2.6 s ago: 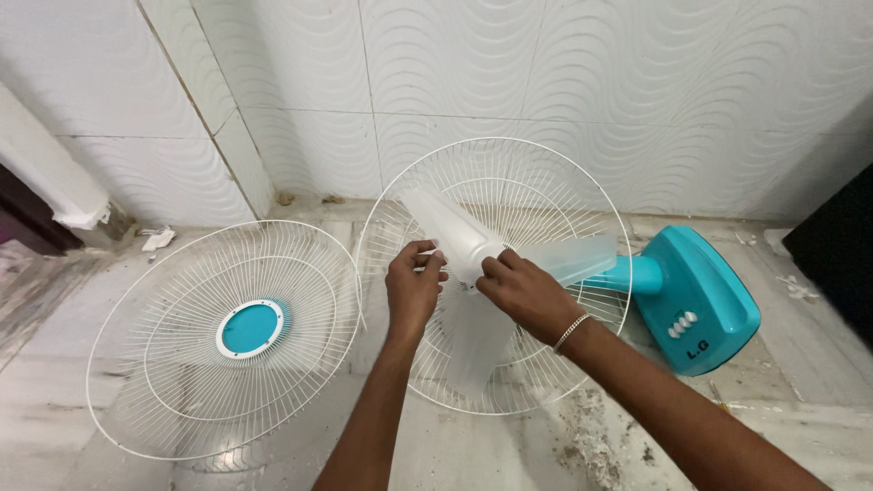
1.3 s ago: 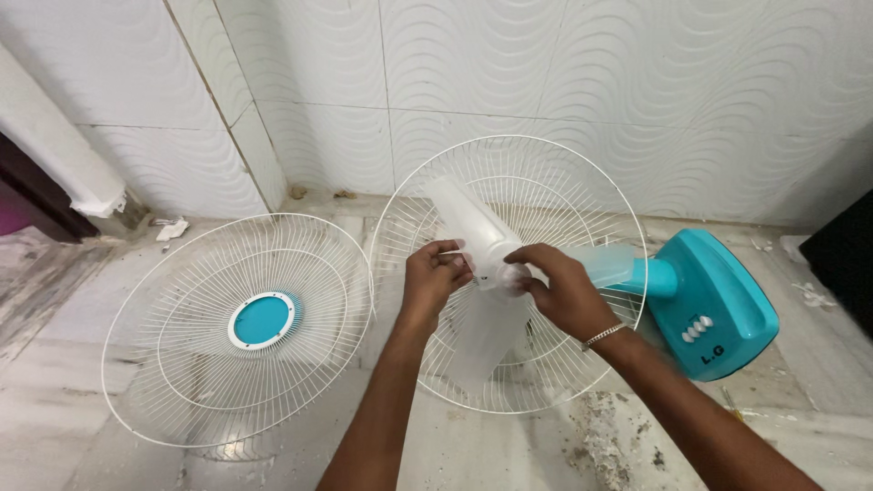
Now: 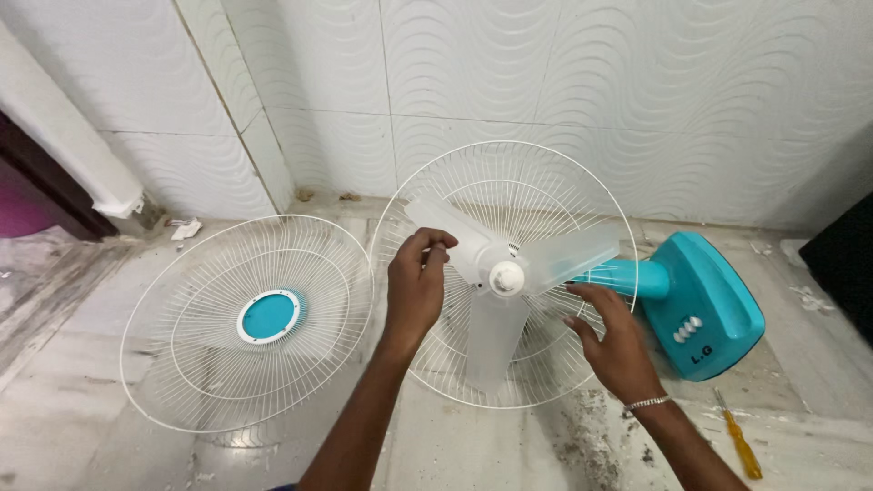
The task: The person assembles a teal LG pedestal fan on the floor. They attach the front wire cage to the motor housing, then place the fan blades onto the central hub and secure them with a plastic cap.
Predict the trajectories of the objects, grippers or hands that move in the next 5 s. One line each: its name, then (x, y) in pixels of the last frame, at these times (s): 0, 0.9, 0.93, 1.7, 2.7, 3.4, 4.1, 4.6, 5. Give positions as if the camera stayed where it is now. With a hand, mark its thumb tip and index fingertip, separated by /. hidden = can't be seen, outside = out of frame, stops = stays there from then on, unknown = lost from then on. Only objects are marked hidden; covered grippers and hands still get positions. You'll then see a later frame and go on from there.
left hand: (440, 247)/(451, 238) (508, 293)/(515, 269) (509, 293)/(515, 269) (508, 302)/(530, 285) (514, 294)/(505, 276) (506, 297)/(522, 273) (508, 295)/(508, 255) (518, 290)/(501, 276) (514, 295)/(512, 260)
right hand: (567, 324)/(571, 290) (556, 298)/(569, 243) (558, 300)/(570, 245) (550, 313)/(568, 245) (567, 325)/(583, 266) (563, 336)/(583, 278) (560, 342)/(581, 282) (555, 344)/(580, 285) (569, 330)/(583, 287)

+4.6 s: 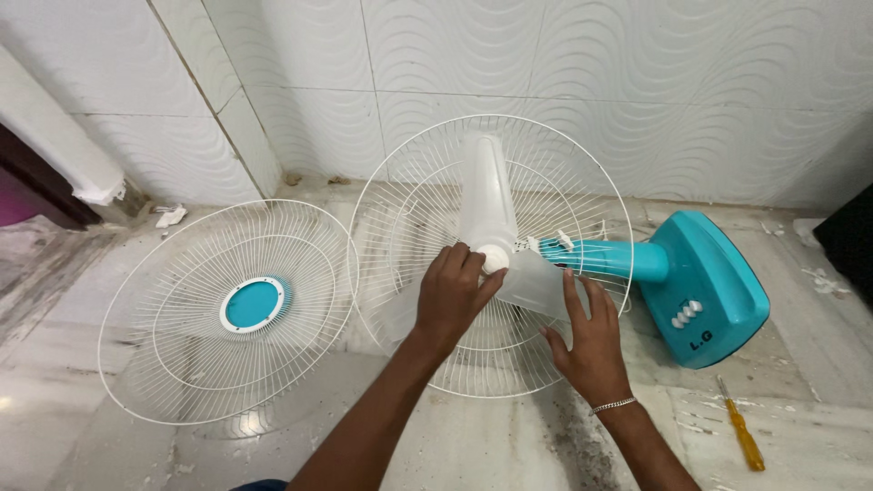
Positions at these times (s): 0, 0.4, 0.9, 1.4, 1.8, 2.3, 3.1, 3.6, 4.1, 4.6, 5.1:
left hand: (502, 275)/(484, 261) (498, 281)/(495, 244) (500, 276)/(492, 254) (492, 289)/(497, 250) (493, 279)/(493, 251) (496, 280)/(491, 253) (494, 281)/(494, 255) (497, 278)/(493, 253) stops
right hand: (543, 331)/(568, 269) (557, 317)/(571, 271) (554, 316)/(567, 272) (565, 311)/(574, 273) (565, 314)/(575, 293) (580, 301)/(584, 285) (571, 309)/(577, 288) (567, 312)/(572, 295) (560, 316)/(566, 298) stops

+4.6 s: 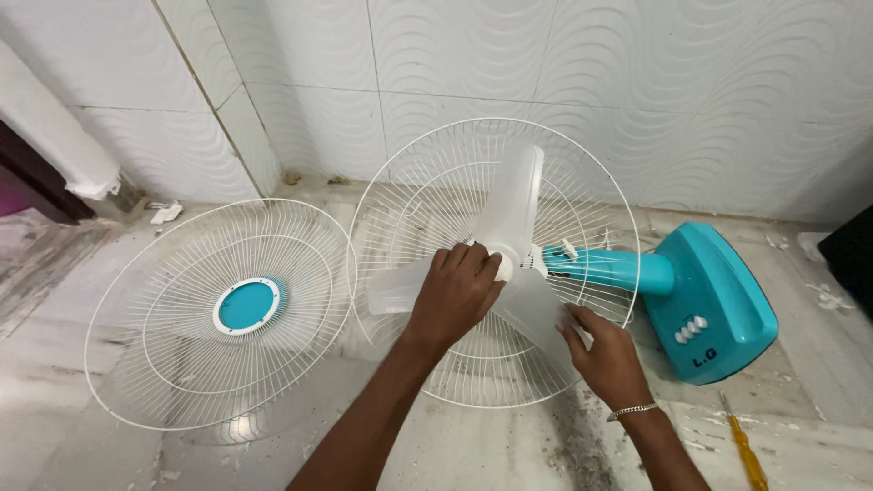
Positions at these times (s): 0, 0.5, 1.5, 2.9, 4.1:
left hand: (498, 286)/(495, 255) (503, 283)/(488, 258) (503, 282)/(488, 260) (378, 312)/(329, 266) (366, 310)/(334, 257)
right hand: (558, 330)/(565, 308) (555, 330)/(562, 312) (543, 337)/(546, 328) (678, 355)/(692, 338) (691, 328)/(742, 283)

